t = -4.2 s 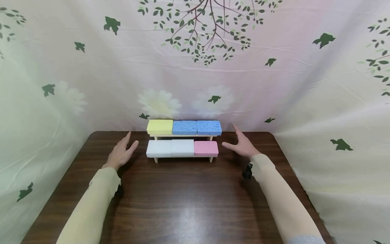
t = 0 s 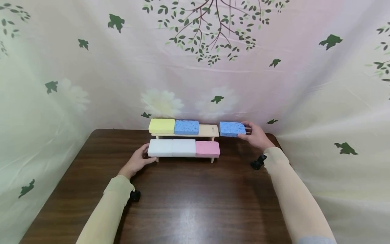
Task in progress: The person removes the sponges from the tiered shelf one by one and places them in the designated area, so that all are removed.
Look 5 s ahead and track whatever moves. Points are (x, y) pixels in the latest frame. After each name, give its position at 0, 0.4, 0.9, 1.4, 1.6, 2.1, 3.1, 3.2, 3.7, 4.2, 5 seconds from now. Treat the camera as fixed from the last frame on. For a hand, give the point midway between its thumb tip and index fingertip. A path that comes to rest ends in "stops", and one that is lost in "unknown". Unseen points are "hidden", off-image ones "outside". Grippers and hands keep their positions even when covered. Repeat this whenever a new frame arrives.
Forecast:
blue sponge: (232, 129) (234, 132) (232, 137) (231, 142) (231, 144) (231, 147) (230, 148) (230, 148) (230, 148) stops
right hand: (243, 130) (245, 132) (243, 137) (242, 142) (241, 143) (242, 147) stops

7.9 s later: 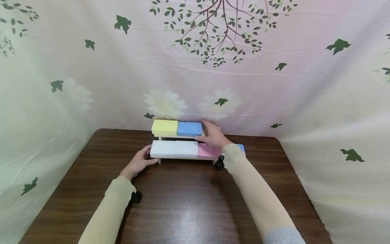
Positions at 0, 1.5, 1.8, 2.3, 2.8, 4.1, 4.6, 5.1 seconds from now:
blue sponge: (190, 128) (193, 128) (195, 129) (199, 129) (205, 129) (217, 130) (224, 131) (231, 132)
right hand: (200, 128) (204, 129) (206, 129) (210, 129) (215, 130) (229, 132) (236, 132) (244, 133)

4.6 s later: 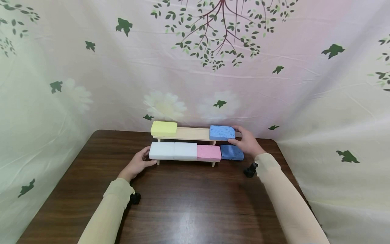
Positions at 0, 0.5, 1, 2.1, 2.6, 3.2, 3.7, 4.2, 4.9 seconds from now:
blue sponge: (222, 133) (230, 134) (237, 135) (248, 143) (252, 145) (255, 148) (256, 152) stops
right hand: (234, 134) (242, 135) (247, 136) (259, 144) (264, 145) (268, 148) (269, 152) (268, 155) (268, 156)

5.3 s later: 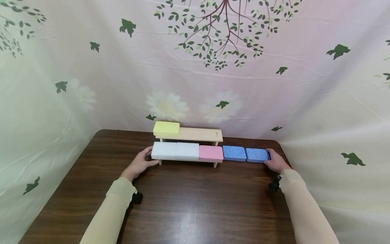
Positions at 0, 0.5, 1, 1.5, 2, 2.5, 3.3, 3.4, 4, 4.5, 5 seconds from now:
right hand: (271, 157) (271, 156) (270, 155) (261, 147) (244, 139) (232, 139) (214, 133) (213, 132) (201, 130) (192, 129) (184, 129)

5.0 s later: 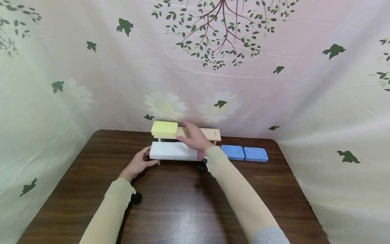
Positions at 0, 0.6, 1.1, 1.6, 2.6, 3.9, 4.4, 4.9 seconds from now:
yellow sponge: (165, 127) (165, 127) (165, 128) (165, 128) (169, 128) (181, 132) (187, 134) (192, 137)
right hand: (182, 129) (177, 129) (173, 129) (174, 129) (179, 128) (192, 133) (198, 135) (204, 138)

